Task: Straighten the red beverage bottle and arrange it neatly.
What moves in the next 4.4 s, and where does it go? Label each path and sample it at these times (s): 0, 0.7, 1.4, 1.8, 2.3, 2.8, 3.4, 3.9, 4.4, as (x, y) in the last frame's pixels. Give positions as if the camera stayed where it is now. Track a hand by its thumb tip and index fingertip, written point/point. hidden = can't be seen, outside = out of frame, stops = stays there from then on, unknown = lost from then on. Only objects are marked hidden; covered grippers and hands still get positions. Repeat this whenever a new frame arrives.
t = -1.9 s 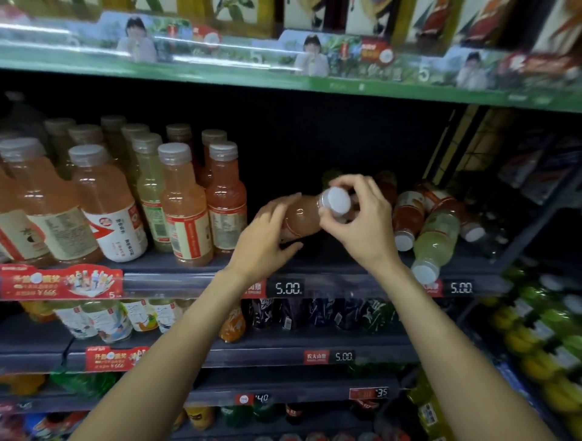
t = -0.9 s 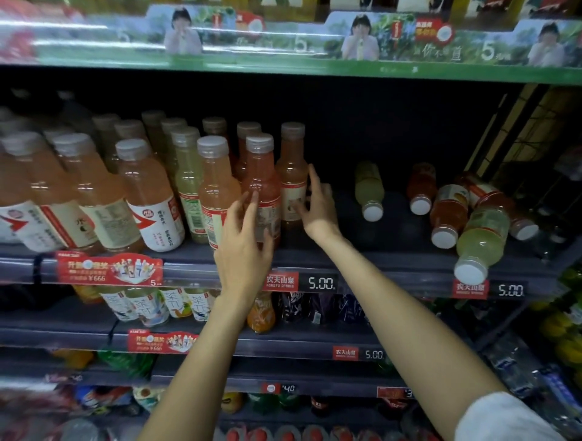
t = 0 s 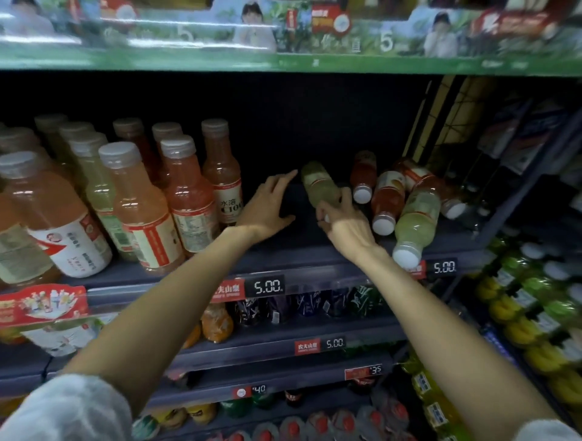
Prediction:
green beverage bottle: (321, 188) (281, 199) (240, 195) stops
red beverage bottle: (388, 199) (388, 199) (388, 199) (388, 199) (379, 191) (329, 187) (288, 170) (258, 156) (258, 156)
green beverage bottle: (416, 224) (416, 224) (416, 224) (416, 224) (419, 234) (411, 215) (411, 215) (366, 212) (367, 193)
left hand: (294, 216)/(294, 168) (292, 220)/(266, 189) (276, 233)/(262, 209) (396, 206)/(370, 202) (370, 196)/(359, 177) (340, 183)/(318, 138) (302, 199)/(301, 167) (374, 237)/(351, 201) (361, 186)/(343, 148)
right hand: (324, 220)/(322, 208) (291, 235)/(300, 197) (305, 227)/(297, 203) (412, 213)/(413, 207) (389, 214)/(398, 190) (324, 209)/(340, 177) (312, 191)/(312, 174) (381, 217)/(357, 189) (354, 219)/(373, 182)

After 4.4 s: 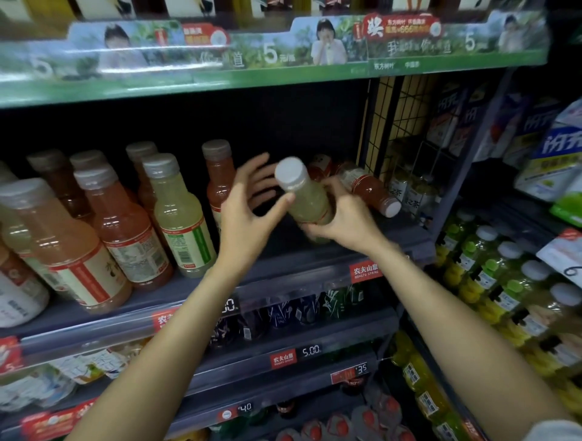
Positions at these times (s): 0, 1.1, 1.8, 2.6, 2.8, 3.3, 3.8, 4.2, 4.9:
green beverage bottle: (307, 200) (216, 202) stops
red beverage bottle: (319, 168) (312, 177) (302, 212) (295, 183) (285, 185) (246, 181) stops
red beverage bottle: (367, 188) (367, 188) (367, 188) (367, 188) (367, 188) (367, 188) (375, 186) (376, 189) (300, 197)
left hand: (293, 195)/(270, 159) (227, 248)/(214, 200) (278, 248)/(262, 202) (301, 212)/(276, 182) (284, 228)/(272, 188) (225, 242)/(217, 192) (346, 203)/(354, 173) (364, 207)/(378, 169) (318, 199)/(291, 178)
right hand: (301, 227)/(316, 187) (315, 209)/(295, 186) (294, 255)/(288, 224) (295, 211)/(306, 167) (285, 215)/(301, 168) (269, 219)/(270, 180) (385, 202)/(395, 187) (389, 201)/(399, 179) (303, 229)/(317, 181)

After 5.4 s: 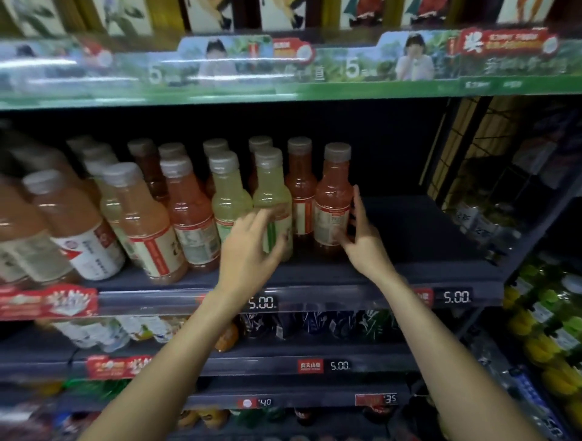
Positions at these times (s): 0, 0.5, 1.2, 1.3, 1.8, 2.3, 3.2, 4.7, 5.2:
red beverage bottle: (301, 188) (301, 188) (301, 188) (301, 188) (301, 188) (300, 189) (332, 219) (421, 203) (421, 203)
red beverage bottle: (334, 200) (330, 197) (371, 206) (362, 201) (348, 190) (350, 183) (354, 182) (384, 191) (384, 191)
left hand: (282, 230)/(277, 210) (315, 227)/(313, 180) (294, 223)/(289, 196) (274, 220)/(266, 192) (282, 223)/(261, 184) (286, 223)/(257, 179) (348, 233)/(321, 180) (281, 230)/(282, 202) (255, 229)/(207, 188)
right hand: (329, 229)/(355, 187) (313, 212)/(350, 177) (365, 233)/(390, 192) (361, 229)/(378, 197) (344, 216)/(360, 192) (286, 180)/(302, 169) (346, 195)/(359, 166) (371, 237)/(374, 211) (259, 234)/(292, 192)

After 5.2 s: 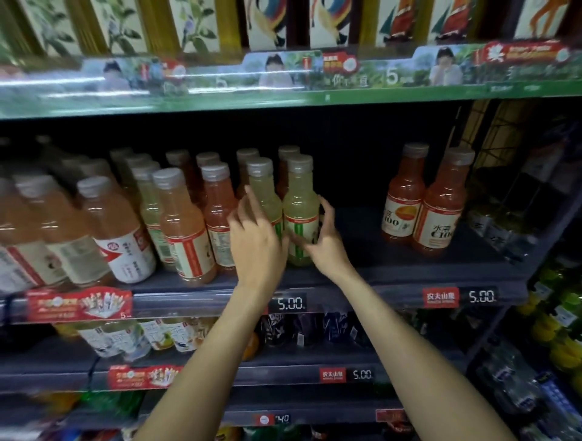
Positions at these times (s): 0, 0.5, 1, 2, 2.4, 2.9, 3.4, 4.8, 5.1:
green beverage bottle: (266, 205) (266, 205) (266, 205) (266, 205) (266, 205) (283, 214) (307, 205) stops
red beverage bottle: (285, 182) (285, 182) (285, 182) (402, 211) (412, 209) stops
green beverage bottle: (301, 211) (300, 218) (288, 232) (307, 224) (305, 223) (327, 200) (327, 185) stops
red beverage bottle: (221, 216) (221, 216) (221, 216) (221, 216) (221, 216) (221, 216) (221, 216) (264, 222) (270, 224)
red beverage bottle: (207, 168) (207, 168) (207, 168) (207, 168) (207, 168) (207, 168) (207, 168) (207, 168) (216, 186)
left hand: (284, 231)/(242, 192) (293, 218)/(244, 184) (296, 221)/(261, 213) (318, 206)/(291, 189) (271, 217)/(244, 191) (298, 220)/(265, 179) (313, 210)/(284, 176) (234, 205)/(207, 173) (227, 194)/(201, 171)
right hand: (288, 237)/(318, 196) (291, 246)/(315, 201) (327, 216)/(322, 190) (388, 225)/(397, 186) (337, 239)/(353, 204) (314, 225)/(343, 179) (330, 221)/(333, 192) (246, 241)/(274, 190) (253, 245)/(283, 197)

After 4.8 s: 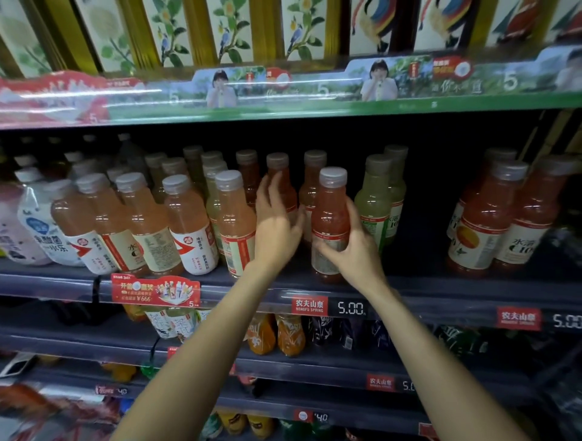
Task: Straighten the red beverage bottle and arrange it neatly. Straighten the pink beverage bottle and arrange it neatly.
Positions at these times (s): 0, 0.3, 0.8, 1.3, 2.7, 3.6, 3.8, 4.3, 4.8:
pink beverage bottle: (312, 195) (312, 195) (312, 195) (312, 195) (312, 195) (313, 199) (303, 199) (289, 183) (289, 183)
red beverage bottle: (331, 225) (339, 225) (445, 241) outside outside (483, 244) stops
red beverage bottle: (283, 191) (284, 187) (365, 209) (451, 205) (483, 198) (475, 206) stops
pink beverage bottle: (237, 225) (237, 225) (237, 225) (237, 225) (237, 225) (238, 225) (241, 225) (269, 215) (269, 205)
green beverage bottle: (216, 207) (216, 207) (216, 207) (216, 207) (216, 207) (216, 207) (216, 207) (216, 207) (242, 204)
left hand: (301, 206)/(277, 174) (291, 194)/(267, 171) (377, 216)/(340, 164) (466, 203)/(430, 168) (523, 246)/(466, 193) (257, 239)/(217, 208) (258, 239)/(222, 207) (226, 217)/(216, 190) (244, 201)/(233, 166)
right hand: (311, 242)/(342, 193) (320, 248)/(351, 201) (404, 258)/(459, 227) (535, 238)/outside (538, 262)/outside (302, 220)/(322, 181) (295, 218)/(312, 180) (262, 248)/(284, 198) (263, 236)/(279, 196)

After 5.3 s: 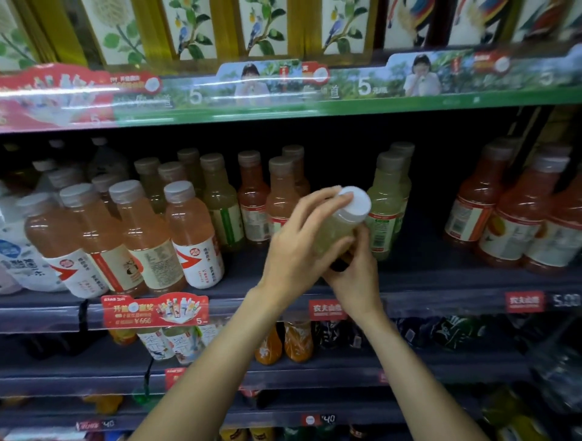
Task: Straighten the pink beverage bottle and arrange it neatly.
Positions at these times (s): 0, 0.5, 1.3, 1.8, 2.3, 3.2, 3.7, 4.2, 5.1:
pink beverage bottle: (282, 200) (282, 200) (282, 200) (282, 200) (282, 200) (282, 200) (282, 200) (281, 212) (300, 211)
green beverage bottle: (336, 227) (420, 221) (410, 202) stops
green beverage bottle: (222, 204) (222, 204) (222, 204) (215, 202) (243, 232) (391, 216) stops
left hand: (347, 234)/(343, 191) (376, 221)/(360, 185) (245, 225)/(231, 214) (205, 235)/(178, 189) (252, 251)/(230, 212) (404, 229)/(374, 197) (309, 243)/(303, 222) (199, 244)/(157, 212) (272, 214)/(240, 181)
right hand: (312, 258)/(342, 213) (398, 233)/(437, 201) (289, 241)/(282, 226) (214, 191)/(203, 154) (251, 218)/(262, 191) (410, 230)/(420, 194) (362, 248)/(361, 221) (261, 221)/(294, 188) (293, 228)/(317, 190)

